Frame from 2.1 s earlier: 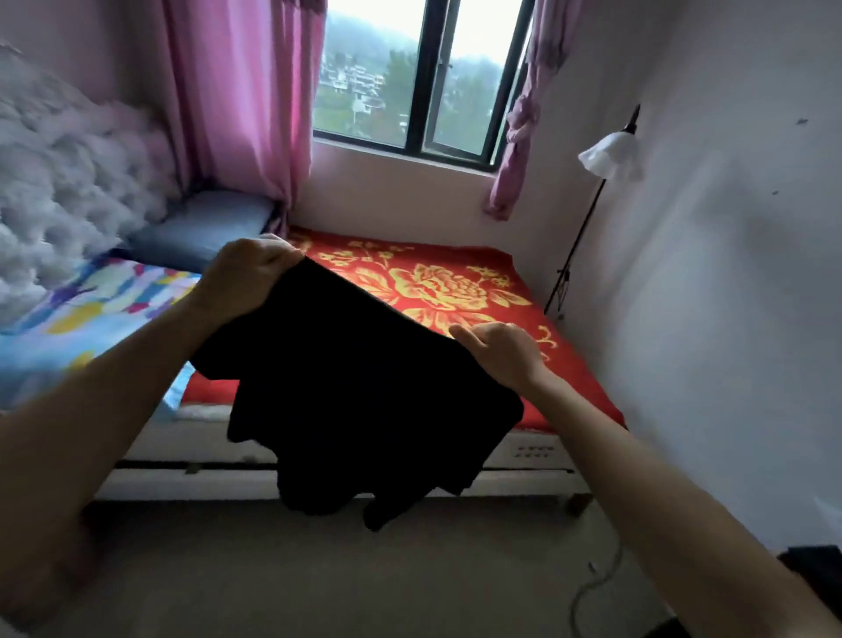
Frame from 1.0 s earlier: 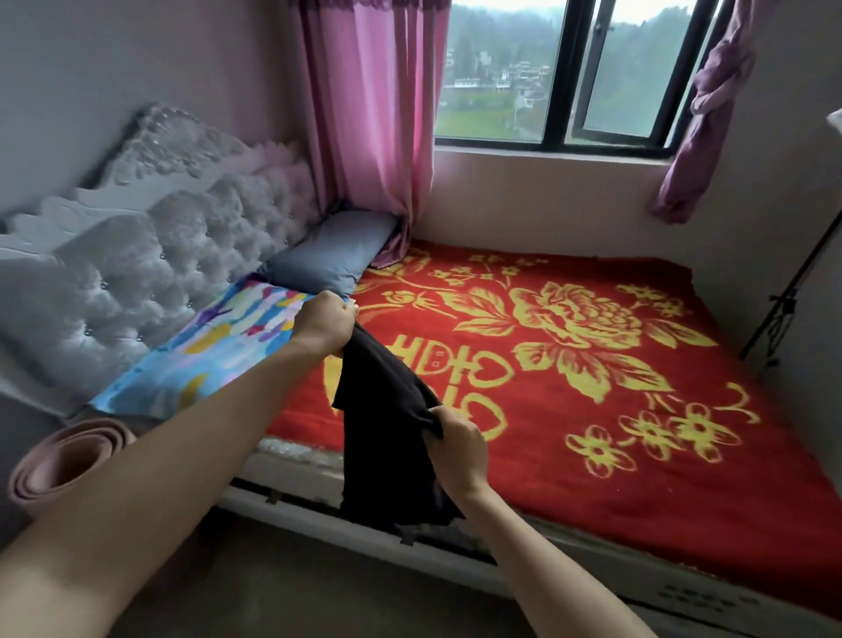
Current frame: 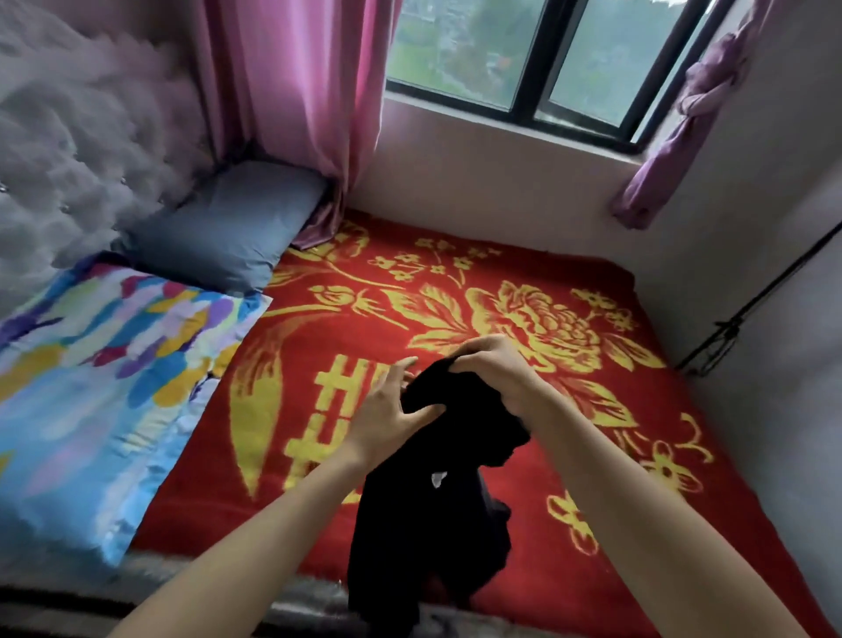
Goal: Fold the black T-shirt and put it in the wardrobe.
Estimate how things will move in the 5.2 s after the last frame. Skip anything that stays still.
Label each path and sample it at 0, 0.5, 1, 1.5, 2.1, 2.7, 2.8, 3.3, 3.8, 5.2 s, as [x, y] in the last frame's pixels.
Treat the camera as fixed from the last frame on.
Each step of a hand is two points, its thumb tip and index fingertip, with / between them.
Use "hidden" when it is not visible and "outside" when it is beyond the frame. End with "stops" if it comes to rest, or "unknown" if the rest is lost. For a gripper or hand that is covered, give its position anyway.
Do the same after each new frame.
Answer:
black T-shirt: [428, 487] [427, 459] [414, 438] [406, 421] [413, 469] [399, 453] [397, 450] [429, 352] [424, 363] [435, 414]
left hand: [451, 405]/[421, 360] [431, 363]/[440, 365] [400, 326]/[411, 325] [331, 349]/[337, 345] [426, 412]/[429, 385] [380, 323]/[403, 329] [358, 319]/[374, 321] [352, 169]/[380, 163] [352, 226]/[367, 229] [378, 340]/[375, 336]
right hand: [451, 368]/[445, 370] [475, 400]/[475, 387] [437, 431]/[439, 430] [467, 351]/[468, 349] [444, 395]/[429, 392] [478, 440]/[476, 438] [493, 433]/[488, 428] [579, 225]/[574, 221] [551, 325]/[559, 334] [525, 361]/[534, 378]

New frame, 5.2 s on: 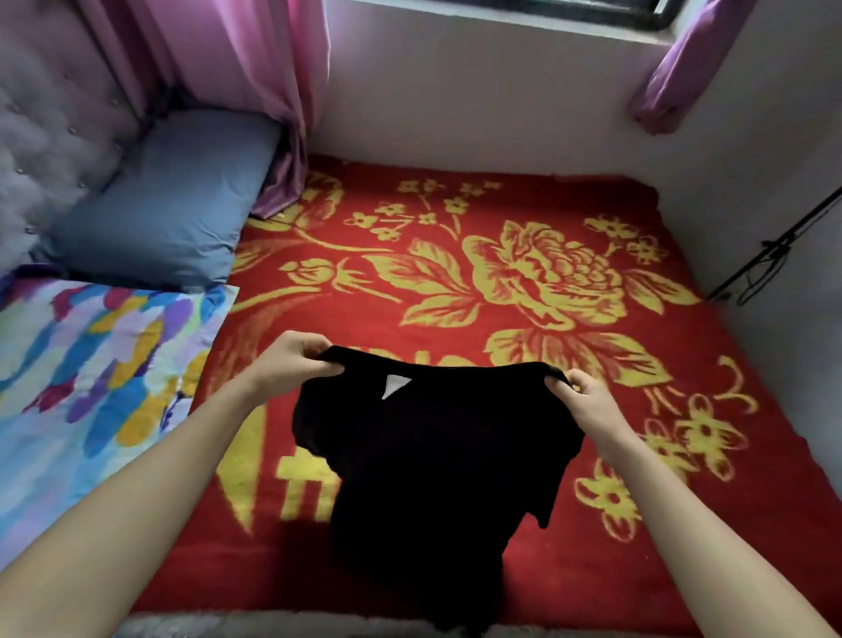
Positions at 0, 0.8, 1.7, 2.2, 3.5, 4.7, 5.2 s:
black T-shirt: [432, 467] [488, 469] [500, 464] [501, 436] [457, 415] [450, 428] [445, 447]
left hand: [345, 374]/[339, 371] [410, 458]/[390, 443] [470, 395]/[459, 371] [440, 332]/[436, 332] [380, 501]/[377, 499] [319, 546]/[322, 544] [303, 599]/[286, 599]
right hand: [544, 372]/[557, 395] [593, 510]/[598, 508] [605, 452]/[626, 452] [611, 407]/[607, 402] [541, 541]/[540, 545] [559, 587]/[556, 567] [561, 633]/[566, 610]

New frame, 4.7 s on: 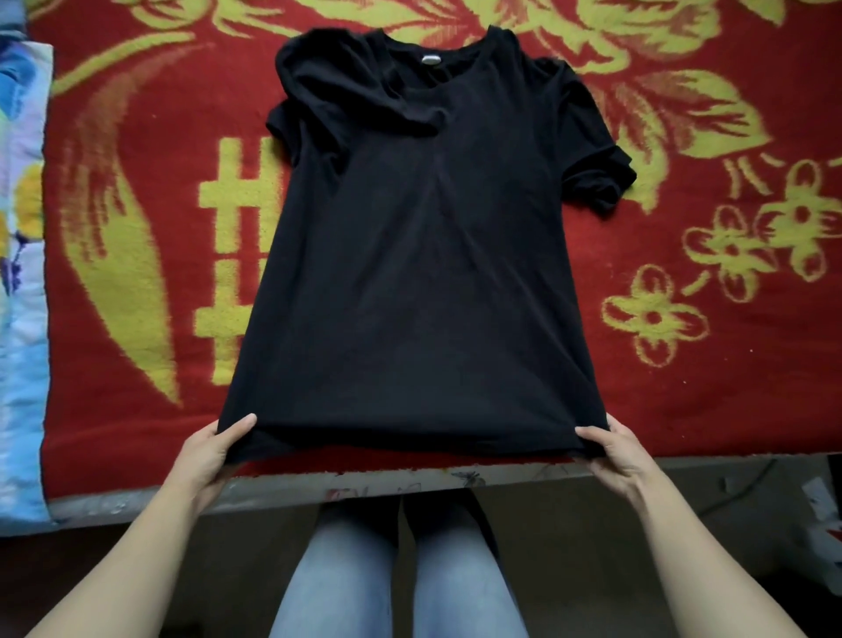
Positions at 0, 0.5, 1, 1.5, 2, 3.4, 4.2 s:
black T-shirt: [424, 250] [422, 275] [426, 277] [427, 240] [441, 216] [436, 241] [428, 234]
left hand: [254, 419]/[260, 415] [256, 468]/[239, 466] [357, 326]/[335, 298] [458, 252]/[440, 220] [451, 221]/[433, 191] [355, 248]/[333, 231] [294, 144]/[269, 127]
right hand: [572, 433]/[570, 411] [568, 473]/[576, 447] [573, 302]/[588, 284] [617, 181]/[625, 195] [633, 135]/[645, 121] [541, 214]/[543, 183] [423, 218]/[427, 178]

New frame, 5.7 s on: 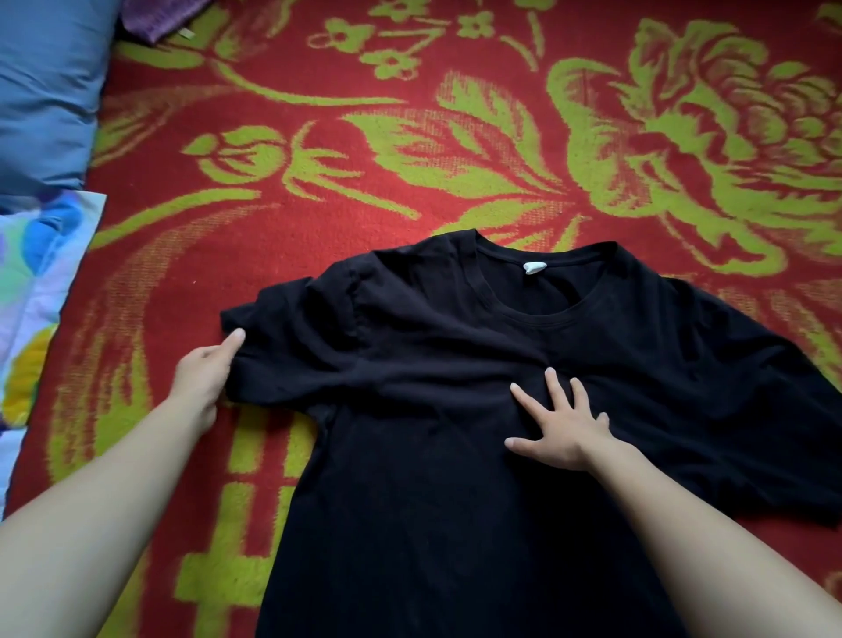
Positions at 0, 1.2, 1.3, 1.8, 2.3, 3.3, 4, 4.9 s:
black T-shirt: [507, 454] [507, 470] [502, 471] [486, 473] [518, 488] [508, 464] [501, 434] [492, 548]
left hand: [246, 332]/[249, 354] [432, 471]/[432, 425] [442, 496]/[433, 435] [493, 543]/[452, 465] [479, 527]/[450, 464] [385, 326]/[386, 323] [370, 276]/[373, 250] [310, 491]/[324, 492]
right hand: [502, 441]/[510, 383] [503, 436]/[508, 384] [517, 427]/[518, 381] [840, 491]/[810, 519] [820, 441]/[834, 449] [654, 321]/[670, 287] [637, 281]/[632, 272] [704, 526]/[693, 519]

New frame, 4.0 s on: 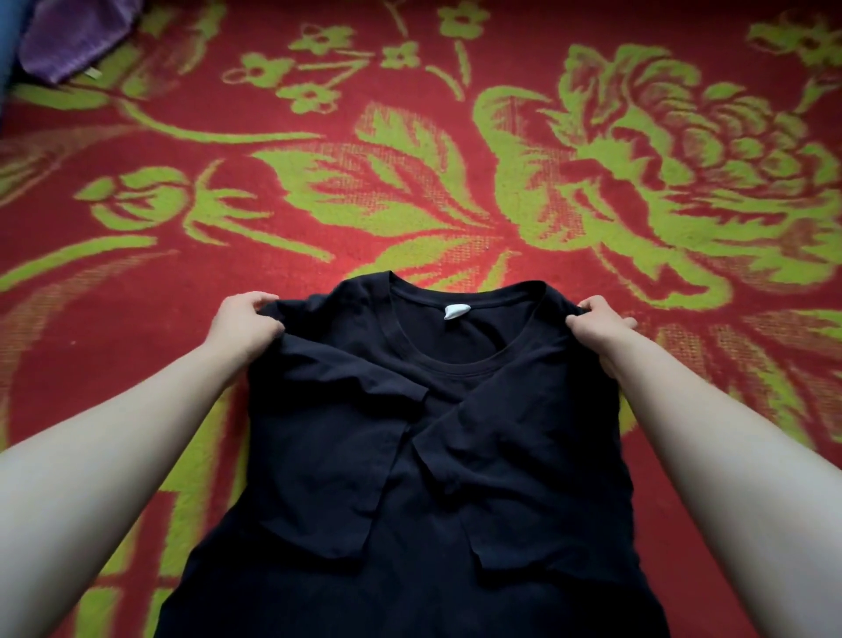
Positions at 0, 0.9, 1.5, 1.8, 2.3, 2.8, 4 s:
black T-shirt: [432, 500] outside outside outside outside outside outside
left hand: [271, 329]/[279, 298] [180, 600]/[198, 599] [211, 488]/[196, 465] [235, 440]/[226, 429] [284, 478]/[255, 417] [248, 476]/[261, 430] outside/[242, 570]
right hand: [573, 319]/[569, 309] [649, 620]/[641, 606] [643, 490]/[663, 487] [620, 463]/[615, 471] [551, 507]/[584, 465] [614, 484]/[599, 444] outside/[613, 621]

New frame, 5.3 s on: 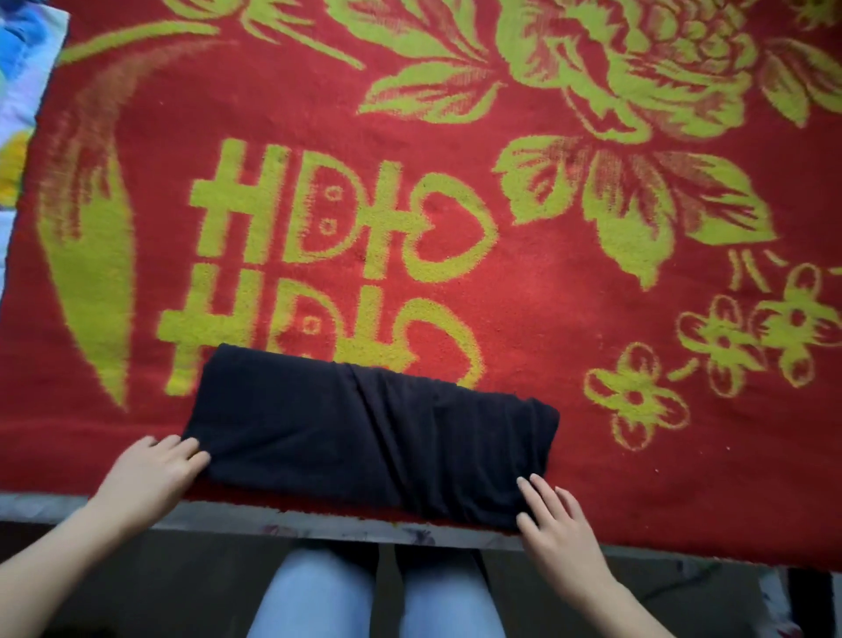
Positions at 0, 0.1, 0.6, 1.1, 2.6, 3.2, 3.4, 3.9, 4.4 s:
black T-shirt: [371, 434] [374, 435] [373, 441] [316, 433] [244, 377] outside hidden hidden hidden
left hand: [171, 471]/[188, 467] [168, 492]/[200, 457] [292, 555]/[320, 485] [298, 442]/[307, 423] [191, 392]/[226, 354] outside unknown
right hand: [532, 534]/[535, 525] [511, 546]/[533, 543] [501, 468]/[508, 464] [367, 459]/[386, 424] [317, 381]/[286, 368] outside unknown

